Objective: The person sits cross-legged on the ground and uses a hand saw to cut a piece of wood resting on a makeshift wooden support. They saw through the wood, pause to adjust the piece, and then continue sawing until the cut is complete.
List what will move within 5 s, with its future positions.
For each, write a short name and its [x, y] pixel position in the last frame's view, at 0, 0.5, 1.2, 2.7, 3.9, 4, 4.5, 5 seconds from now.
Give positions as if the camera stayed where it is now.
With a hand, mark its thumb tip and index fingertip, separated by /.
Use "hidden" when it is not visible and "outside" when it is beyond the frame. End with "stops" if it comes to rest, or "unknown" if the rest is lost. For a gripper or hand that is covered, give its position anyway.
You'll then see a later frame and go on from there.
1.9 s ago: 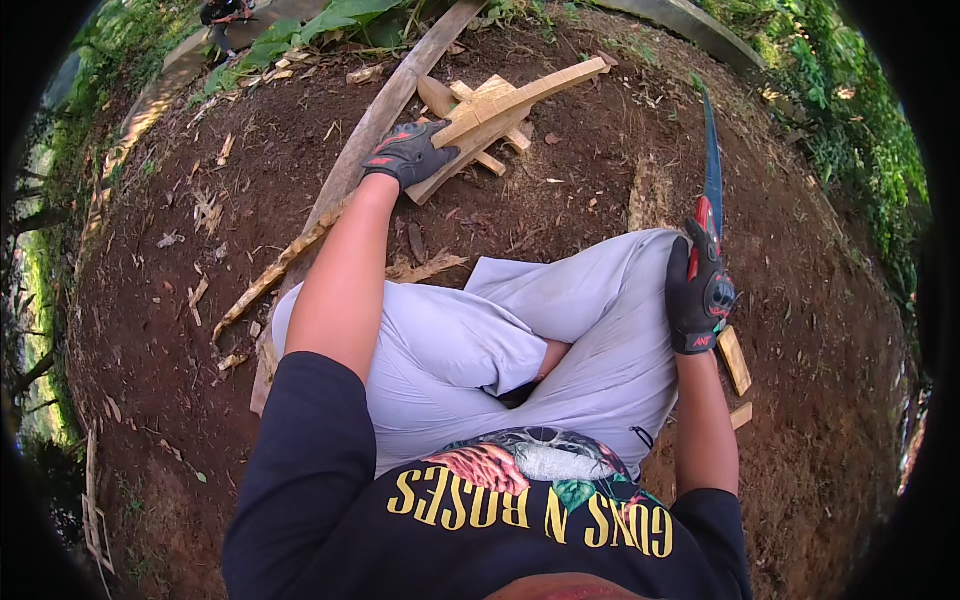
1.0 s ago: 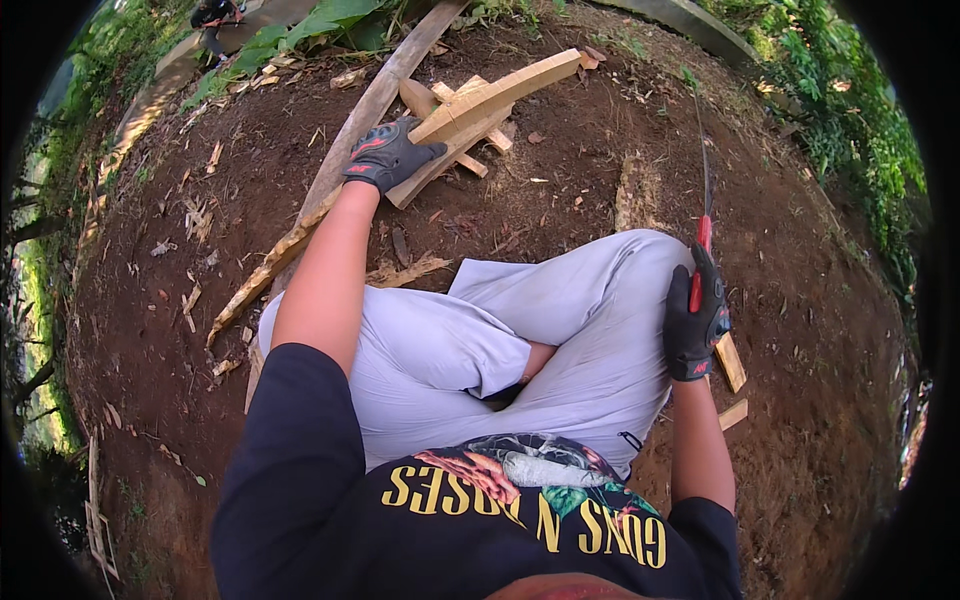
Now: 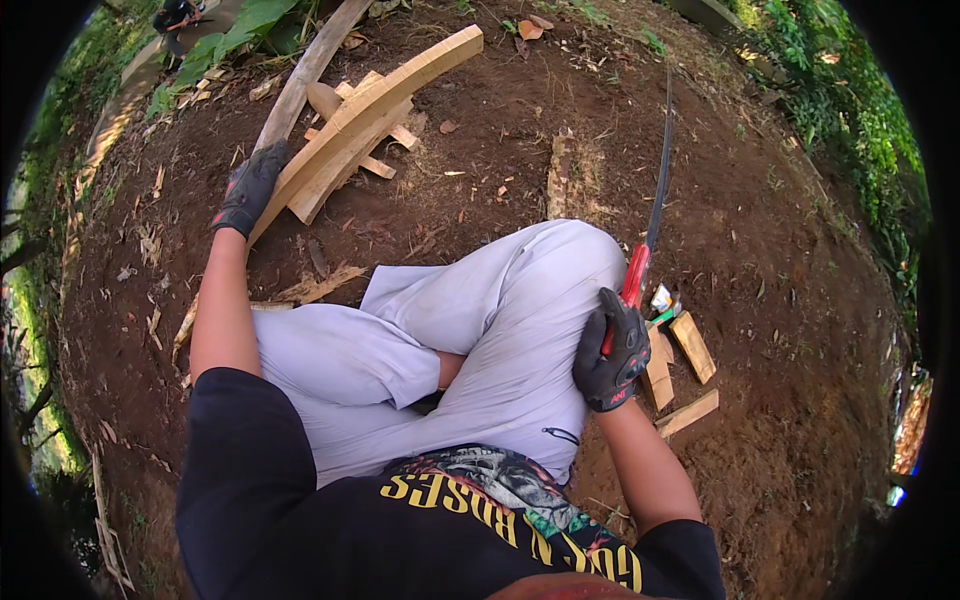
hand saw with red handle: [654, 225] [648, 226] [651, 227] [592, 173] [477, 197] [480, 203] [519, 294] [367, 149]
long pale wooden plank: [295, 172] [299, 178] [289, 191] [291, 186] [303, 190] [303, 188] [300, 201] [294, 212]
left hand: [277, 155]/[279, 147] [337, 163]/[313, 135] [342, 153]/[328, 138] [346, 148]/[327, 136] [363, 152]/[339, 140] [357, 156]/[336, 140] [366, 149]/[349, 132] [362, 160]/[344, 145]
right hand: [600, 314]/[602, 295] [609, 319]/[611, 293] [617, 318]/[624, 293] [677, 260]/[662, 224] [556, 232]/[535, 215] [560, 244]/[538, 227] [603, 425]/[625, 367] [430, 230]/[446, 181]

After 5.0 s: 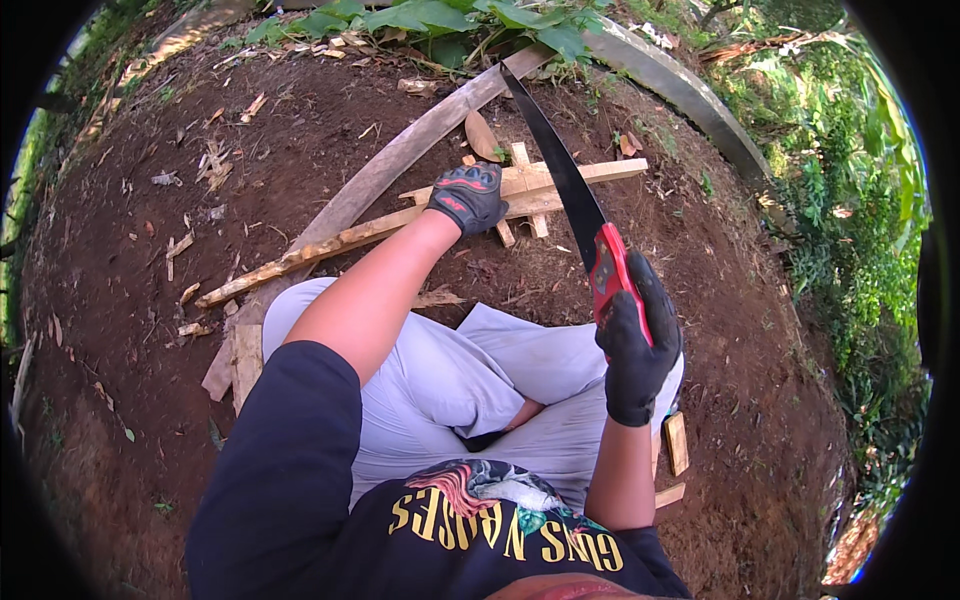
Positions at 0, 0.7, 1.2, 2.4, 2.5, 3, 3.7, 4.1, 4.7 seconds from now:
hand saw with red handle: [585, 213] [581, 277] [528, 167] [539, 189] [544, 203] [540, 208] [577, 297] [526, 158] [568, 296]
right hand: [622, 297]/[630, 266] [615, 368]/[627, 334] [558, 229]/[569, 199] [566, 260]/[578, 230] [571, 280]/[583, 249] [577, 287]/[587, 255] [603, 389]/[617, 357] [550, 214]/[564, 186] [587, 395]/[605, 361]

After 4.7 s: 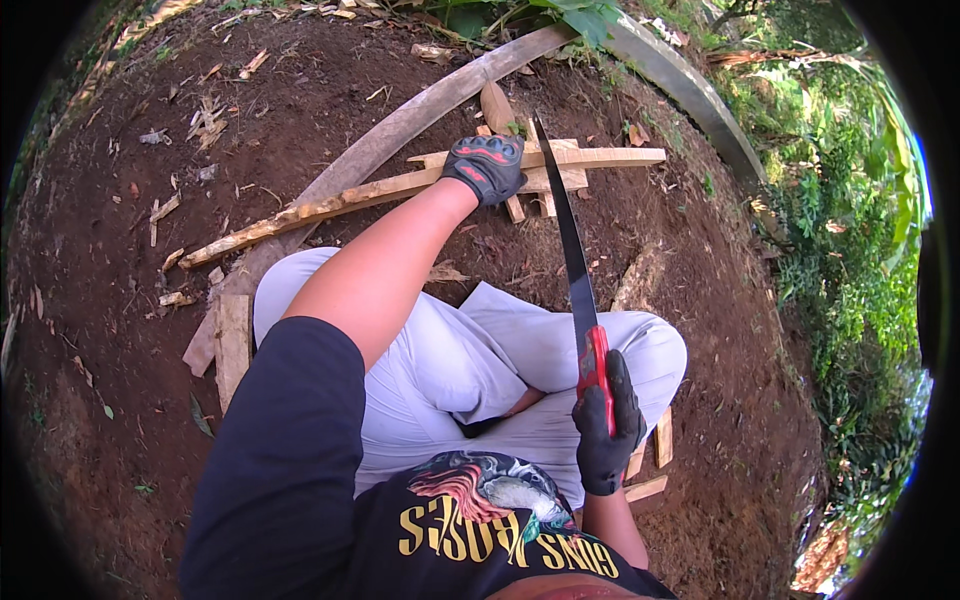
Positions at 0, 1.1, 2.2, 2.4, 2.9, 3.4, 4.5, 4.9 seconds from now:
hand saw with red handle: [579, 282] [581, 294] [567, 244] [549, 131] [583, 305] [541, 106] [541, 120] [580, 311]
right hand: [593, 385]/[612, 351] [595, 397]/[614, 362] [581, 333]/[596, 299] [561, 196]/[574, 170] [600, 402]/[616, 367] [555, 152]/[566, 129] [560, 177]/[570, 152] [599, 418]/[615, 384]

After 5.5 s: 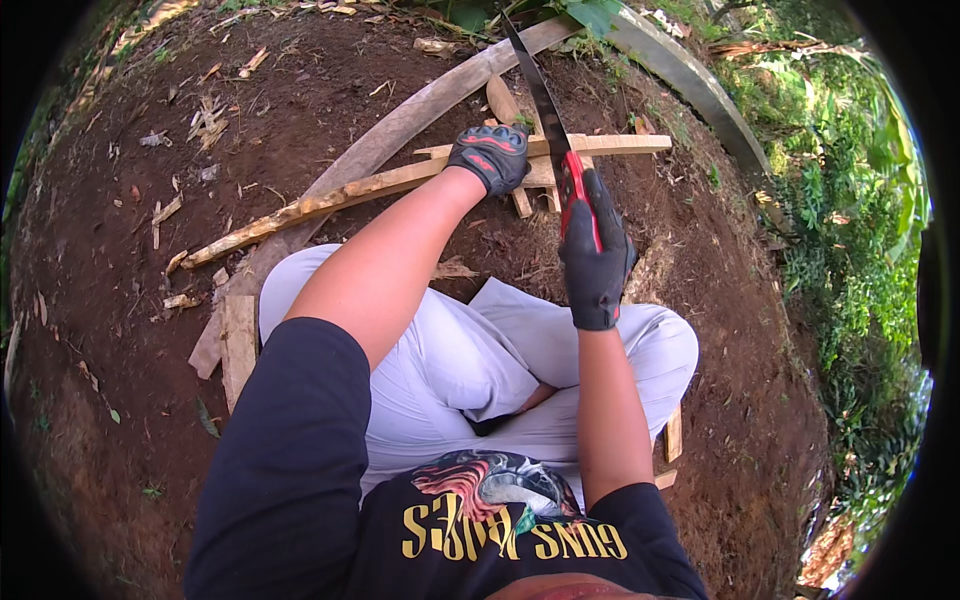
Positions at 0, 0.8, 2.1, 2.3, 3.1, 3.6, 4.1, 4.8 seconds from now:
hand saw with red handle: [557, 138] [550, 116] [585, 244] [602, 289] [607, 281] [550, 147] [591, 291] [594, 301]
left hand: [520, 160]/[512, 143] [519, 164]/[511, 144] [500, 171]/[498, 134] stops
right hand: [581, 209]/[591, 180] [575, 180]/[583, 154] [620, 334]/[625, 300] [634, 382]/[640, 348] [642, 374]/[652, 334] [580, 214]/[588, 184] [614, 380]/[622, 346] [622, 405]/[629, 372]

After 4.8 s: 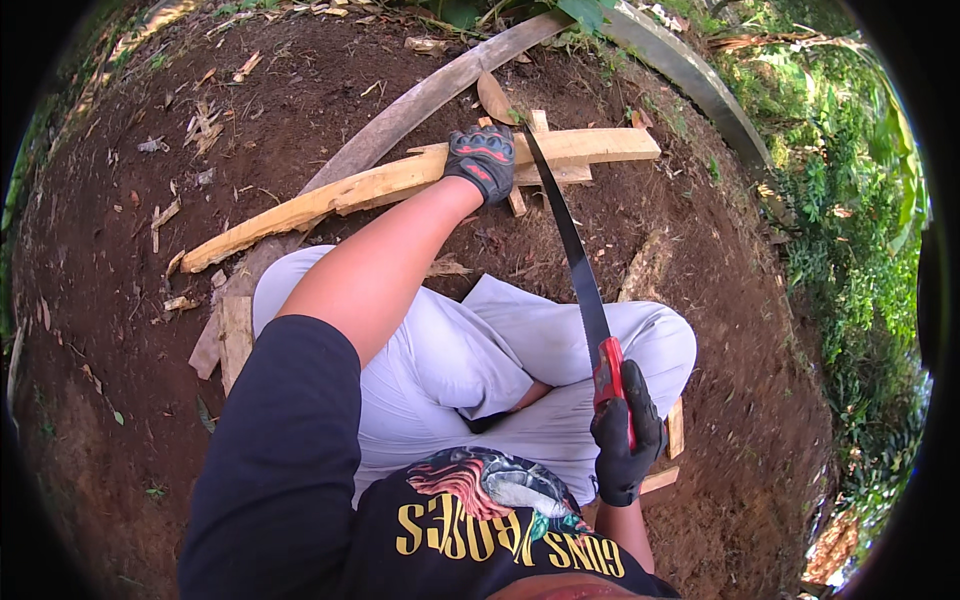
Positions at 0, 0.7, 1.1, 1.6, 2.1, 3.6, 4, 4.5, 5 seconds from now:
hand saw with red handle: [588, 297] [571, 215] [586, 287] [543, 148] [586, 273] [540, 147] [579, 298] [518, 99] [573, 305]
right hand: [617, 403]/[624, 370] [616, 293]/[620, 257] [613, 386]/[623, 349] [573, 214]/[579, 182] [614, 365]/[625, 324] [568, 215]/[576, 184] [609, 409]/[620, 371] [546, 144]/[551, 121] [598, 408]/[612, 370]

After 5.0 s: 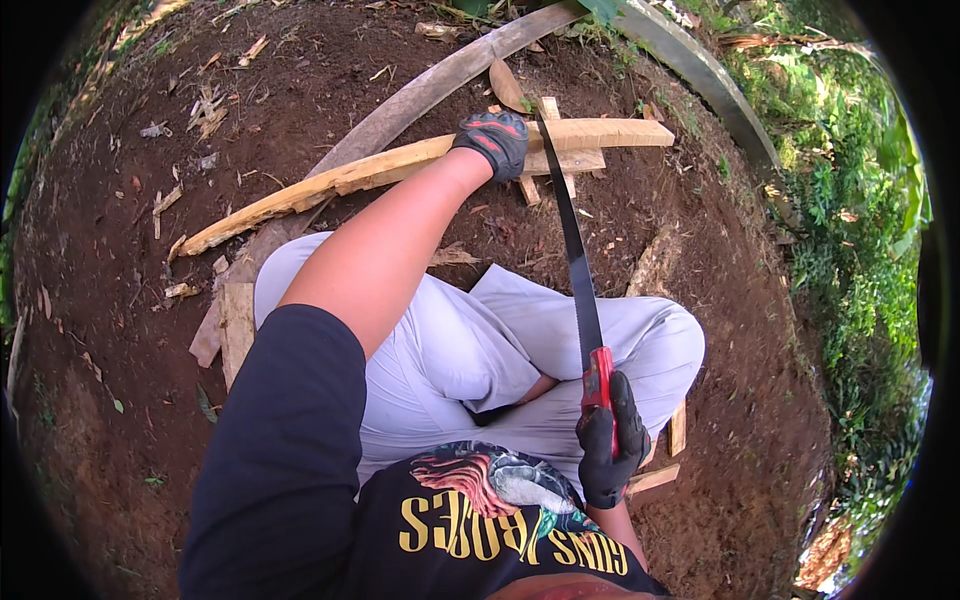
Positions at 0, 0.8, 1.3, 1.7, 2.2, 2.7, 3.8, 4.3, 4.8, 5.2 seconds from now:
hand saw with red handle: [585, 300] [573, 222] [577, 207] [569, 195] [574, 208] [602, 293] [565, 177] [580, 231] [580, 246] [569, 187]
right hand: [606, 406]/[622, 368] [597, 311]/[605, 274] [609, 288]/[620, 251] [597, 277]/[605, 244] [609, 288]/[614, 254] [630, 392]/[643, 353] [600, 256]/[605, 222] [618, 318]/[625, 282] [611, 341]/[617, 304] [599, 259]/[607, 227]

